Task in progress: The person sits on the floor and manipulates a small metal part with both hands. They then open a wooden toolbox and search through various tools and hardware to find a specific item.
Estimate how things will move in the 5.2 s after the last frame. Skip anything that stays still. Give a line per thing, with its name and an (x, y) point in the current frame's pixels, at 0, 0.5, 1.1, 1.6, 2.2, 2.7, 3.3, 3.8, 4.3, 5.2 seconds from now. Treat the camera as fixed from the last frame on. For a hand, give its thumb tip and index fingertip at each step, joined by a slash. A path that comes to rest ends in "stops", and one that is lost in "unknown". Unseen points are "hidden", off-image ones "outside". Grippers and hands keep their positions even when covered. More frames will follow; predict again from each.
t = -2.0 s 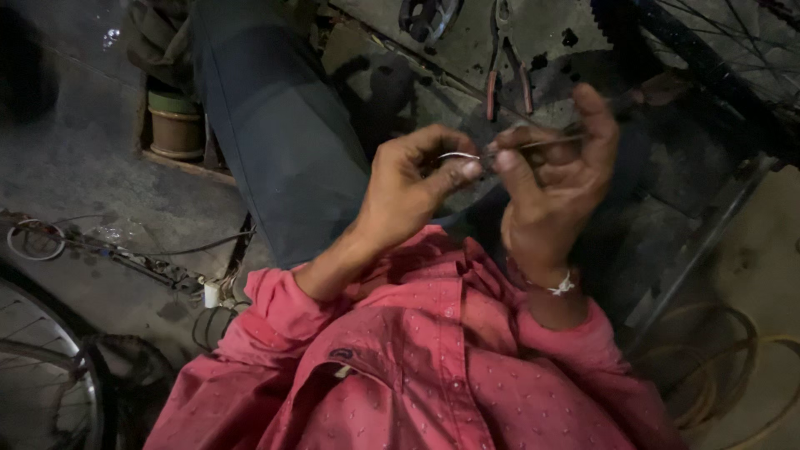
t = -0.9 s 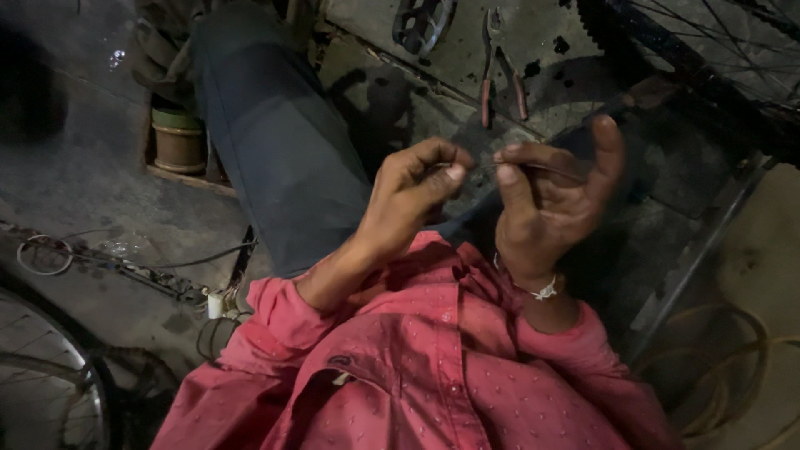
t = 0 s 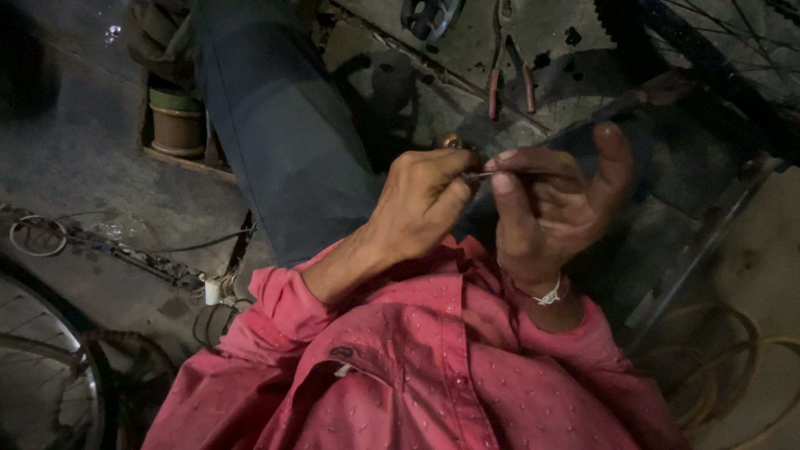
thin metal wire: (515, 174) (508, 170) (512, 149) (519, 143) (523, 159) (534, 154) (525, 185) (534, 179) (544, 173) (524, 165)
left hand: (461, 183)/(459, 186) (464, 174)/(454, 175) (459, 163)/(459, 172) (467, 165)/(469, 177) (455, 185)/(471, 170) (476, 176)/(477, 175) (455, 199)/(480, 180) (483, 204)/(483, 188) (461, 195)/(472, 187) (459, 181)/(461, 166)
right hand: (504, 170)/(602, 127) (493, 167)/(570, 128) (482, 152)/(587, 107) (490, 154)/(551, 90) (496, 160)/(573, 112) (500, 162)/(551, 104) (503, 179)/(551, 147) (551, 193)/(602, 171) (514, 177)/(536, 167) (487, 192)/(526, 119)

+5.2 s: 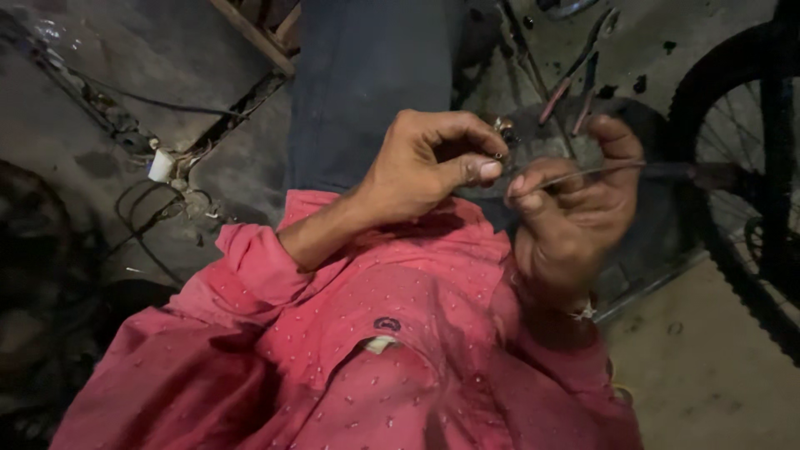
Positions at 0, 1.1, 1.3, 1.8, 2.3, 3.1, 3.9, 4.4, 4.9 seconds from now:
thin metal wire: (569, 176) (529, 184) (521, 183) (538, 189) hidden hidden hidden hidden hidden
tan jar with green lid: outside outside outside outside outside outside (128, 25) outside outside
dark brown cloth: hidden hidden hidden hidden hidden hidden (175, 95) (288, 187) (302, 162)
left hand: (492, 163)/(499, 149) (487, 198)/(499, 187) (477, 203)/(483, 179) (476, 205)/(481, 186) outside outside (119, 65)/(68, 4) outside (158, 41)/outside
right hand: (522, 186)/(589, 131) (503, 176)/(502, 178) (503, 178)/(507, 183) (516, 182)/(533, 182) (519, 181)/(530, 172) (552, 186)/(557, 177) (311, 120)/(311, 113) (334, 180)/(328, 160) (348, 167)/(352, 154)

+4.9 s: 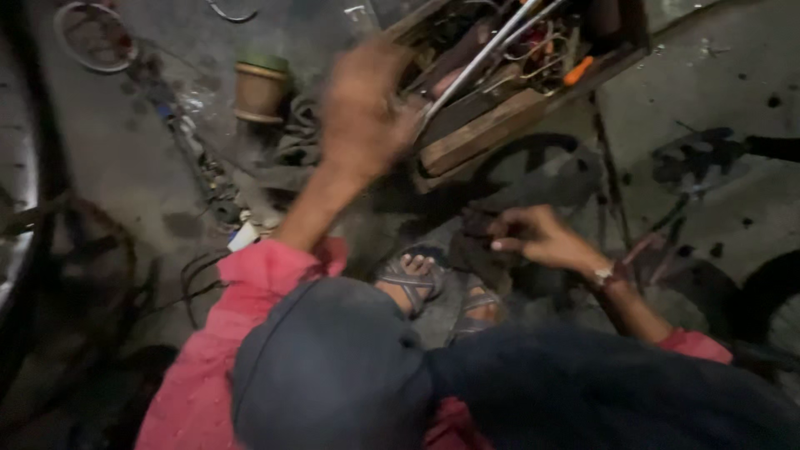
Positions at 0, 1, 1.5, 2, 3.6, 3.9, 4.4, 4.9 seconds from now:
bunch of metal rods and flat tools: (485, 60) (489, 30) (425, 27) (363, 25) (363, 25) (363, 25) (363, 25) hidden
brown rectangular block: (481, 132) (481, 132) (481, 132) (539, 74) (281, 37) stops
reddish sandpaper piece: hidden hidden hidden hidden (487, 114) (515, 98) (503, 46) hidden
left hand: (411, 108)/(401, 56) (454, 85)/outside unknown
right hand: (496, 247)/(500, 237) (500, 252)/(499, 240) (505, 261)/(504, 251) (505, 255)/(505, 244) (508, 256)/(507, 244) (508, 256)/(509, 246) stops

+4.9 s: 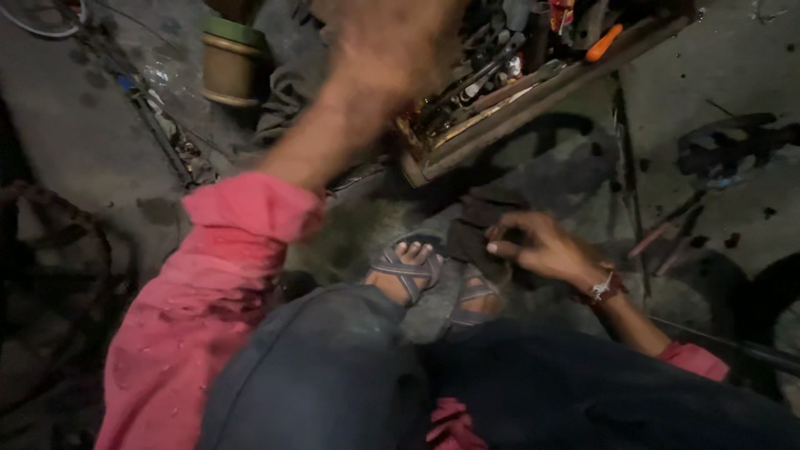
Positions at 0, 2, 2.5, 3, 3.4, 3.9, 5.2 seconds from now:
left hand: (424, 42)/outside (445, 45)/outside unknown

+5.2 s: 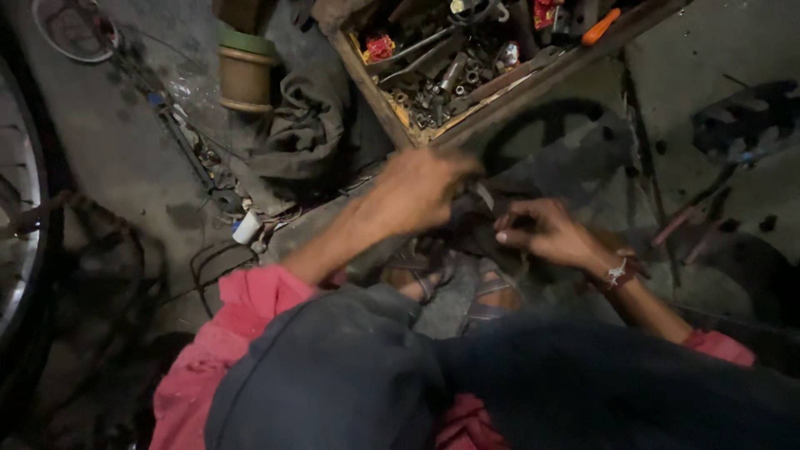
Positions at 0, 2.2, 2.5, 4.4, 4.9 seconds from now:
right hand: (500, 237)/(500, 230) (508, 263)/(504, 254) (504, 263)/(504, 257) (508, 268)/(506, 263) (512, 270)/(504, 262)

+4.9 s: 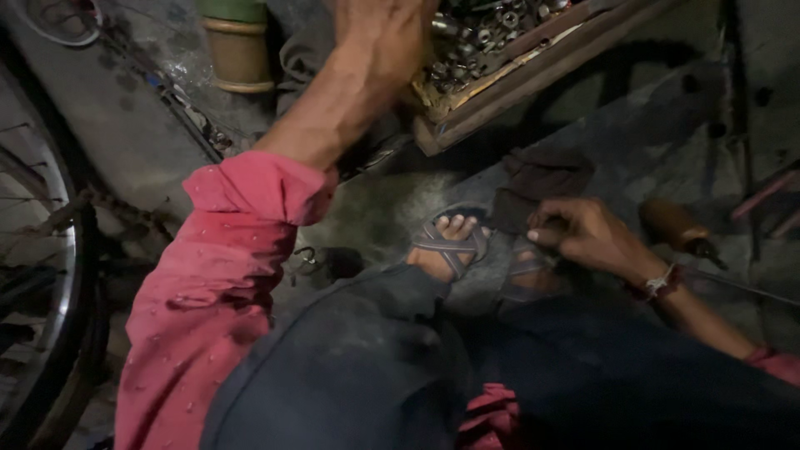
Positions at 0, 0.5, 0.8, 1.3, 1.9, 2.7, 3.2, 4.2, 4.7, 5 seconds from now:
wooden toolbox: (512, 25) (512, 25) (529, 4) outside outside (558, 34) stops
right hand: (543, 242)/(535, 232) (539, 235)/(538, 229) (538, 232)/(540, 228) (542, 233)/(543, 229) (547, 234)/(547, 228) (544, 233)/(550, 226) (545, 233)/(550, 221) (551, 226)/(554, 219) stops

